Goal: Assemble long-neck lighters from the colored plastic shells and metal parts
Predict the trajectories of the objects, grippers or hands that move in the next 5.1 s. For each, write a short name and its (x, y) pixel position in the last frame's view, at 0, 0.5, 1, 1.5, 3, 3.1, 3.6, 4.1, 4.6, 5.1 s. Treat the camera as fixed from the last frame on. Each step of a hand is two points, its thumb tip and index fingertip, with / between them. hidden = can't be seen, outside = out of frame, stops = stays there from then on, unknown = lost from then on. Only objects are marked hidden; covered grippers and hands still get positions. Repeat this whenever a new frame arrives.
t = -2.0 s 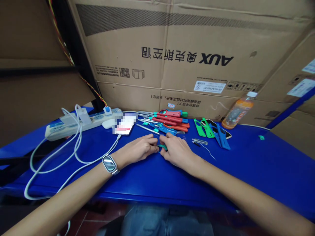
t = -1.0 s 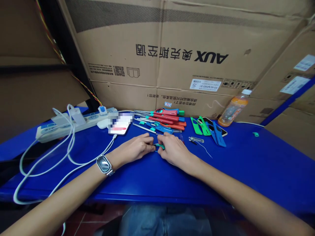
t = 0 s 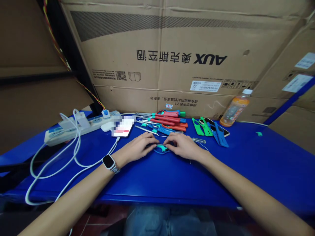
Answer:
left hand: (157, 146)/(160, 144) (154, 152)/(156, 151) (152, 150)/(159, 147) (151, 147)/(155, 145) (152, 146)/(148, 153) (152, 147)/(149, 153) (154, 148)/(154, 148) (155, 148)/(155, 144) (152, 140)/(152, 139) (156, 122)/(157, 119)
right hand: (167, 145)/(164, 146) (166, 145)/(166, 147) (175, 144)/(173, 145) (176, 145)/(174, 147) (162, 146)/(161, 149) (162, 146)/(161, 149) (162, 146)/(160, 149) (165, 130)/(164, 129) (166, 131)/(165, 127) (172, 129)/(169, 128)

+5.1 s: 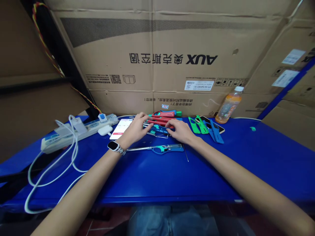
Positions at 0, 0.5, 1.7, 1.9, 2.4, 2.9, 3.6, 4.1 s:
blue long-neck lighter body with metal tube: (160, 149) (160, 149) (158, 149) (158, 149) (158, 149) (158, 149) (155, 144) (155, 142)
blue plastic shell half: (161, 130) (163, 134) (165, 148) (165, 148) (165, 148) (165, 147) (162, 144) (161, 142)
left hand: (153, 123)/(153, 121) (154, 129)/(152, 134) (151, 150)/(151, 148) (150, 149)/(150, 148) (151, 149)/(151, 148) (151, 149)/(150, 148) (149, 145)/(148, 144) (150, 141)/(150, 139)
right hand: (169, 129)/(166, 129) (171, 137)/(172, 134) (168, 151)/(166, 146) (168, 151)/(166, 145) (168, 151)/(166, 146) (168, 152)/(168, 146) (166, 148)/(162, 146) (166, 146)/(166, 145)

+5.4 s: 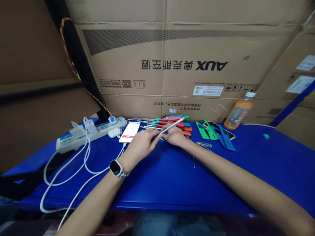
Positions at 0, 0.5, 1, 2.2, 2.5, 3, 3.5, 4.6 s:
blue long-neck lighter body with metal tube: (160, 134) (159, 140) (164, 142) (165, 140) (164, 139) (168, 132) (168, 140) (162, 155)
blue plastic shell half: hidden hidden hidden (162, 141) (161, 140) (166, 138) (171, 143) (170, 155)
small teal plastic collar: hidden (185, 132) (175, 140) (173, 139) (170, 138) (173, 123) (163, 135) hidden
left hand: (162, 136)/(160, 139) (161, 142)/(160, 144) (165, 145)/(164, 148) (164, 146)/(162, 142) (164, 145)/(161, 142) (175, 146)/(176, 134) (168, 146)/(166, 145) (168, 159)/(167, 152)
right hand: (161, 134)/(161, 134) (186, 129)/(184, 131) (175, 137)/(176, 139) (176, 136)/(175, 138) (172, 136)/(172, 137) (169, 137)/(168, 136) (170, 141)/(169, 142) (189, 141)/(191, 143)

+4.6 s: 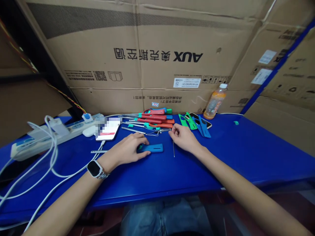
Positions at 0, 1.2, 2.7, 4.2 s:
blue long-neck lighter body with metal tube: (145, 149) (138, 151) (138, 151) (142, 147)
small purple-handled screwdriver: (173, 142) (143, 126) (155, 127) (156, 128)
left hand: (149, 152)/(148, 146) (137, 134)/(138, 136) (147, 140)/(147, 141) (152, 150)/(152, 143)
right hand: (169, 133)/(172, 135) (140, 126)/(142, 125) (151, 125)/(155, 125) (151, 126)/(153, 124)

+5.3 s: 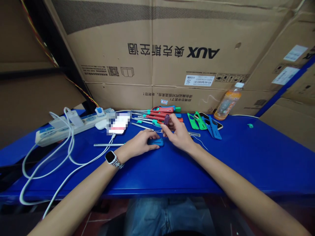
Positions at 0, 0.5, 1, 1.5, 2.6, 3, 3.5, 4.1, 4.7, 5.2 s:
blue long-neck lighter body with metal tube: (150, 142) (146, 143) (146, 143) (146, 143) (146, 143) (146, 143) (146, 143) (146, 143) (155, 147) (154, 147)
blue plastic shell half: (156, 142) (153, 142) (153, 142) (153, 142) (153, 142) (153, 142) (153, 142) (153, 142) (163, 146) (161, 146)
left hand: (161, 147)/(161, 140) (172, 115)/(168, 115) (166, 116)/(170, 116) (168, 116)/(171, 115) (169, 117)/(171, 116) (172, 117)/(167, 116) (172, 117)/(169, 115) (170, 118)/(168, 113) (166, 153)/(166, 144) (164, 150)/(164, 144)
right hand: (160, 125)/(163, 124) (159, 126)/(161, 123) (162, 124)/(160, 127) (161, 125)/(158, 124) (161, 124)/(158, 124) (158, 124)/(161, 125) (159, 124)/(165, 127) (158, 126)/(163, 128) (165, 127)/(170, 122) (172, 120)/(167, 117)

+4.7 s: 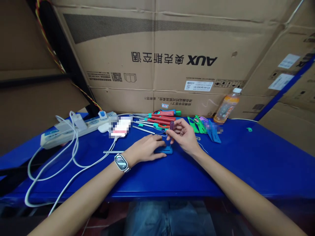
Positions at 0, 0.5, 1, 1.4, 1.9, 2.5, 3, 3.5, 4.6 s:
blue long-neck lighter body with metal tube: (157, 150) (156, 150) (156, 150) (155, 150) (155, 149) (153, 143) (160, 110) (161, 111) (155, 112)
blue plastic shell half: (164, 149) (162, 149) (163, 149) (162, 149) (162, 149) (162, 143) (166, 111) (166, 110) (159, 112)
small purple-handled screwdriver: (171, 132) (171, 133) (172, 132) (171, 132) (172, 132) (179, 148) (175, 148) stops
left hand: (167, 156)/(167, 148) (165, 154)/(165, 148) (165, 153)/(165, 148) (165, 153)/(164, 148) (165, 153)/(165, 147) (160, 147)/(162, 140) (157, 114)/(165, 105) (154, 113)/(160, 110) (185, 122)/(187, 122)
right hand: (166, 131)/(171, 126) (172, 124)/(168, 121) (172, 124)/(169, 124) (169, 129)/(170, 127) (166, 128)/(176, 128) (170, 140)/(168, 141) (166, 114)/(164, 105) (168, 113)/(167, 109) (196, 126)/(200, 123)

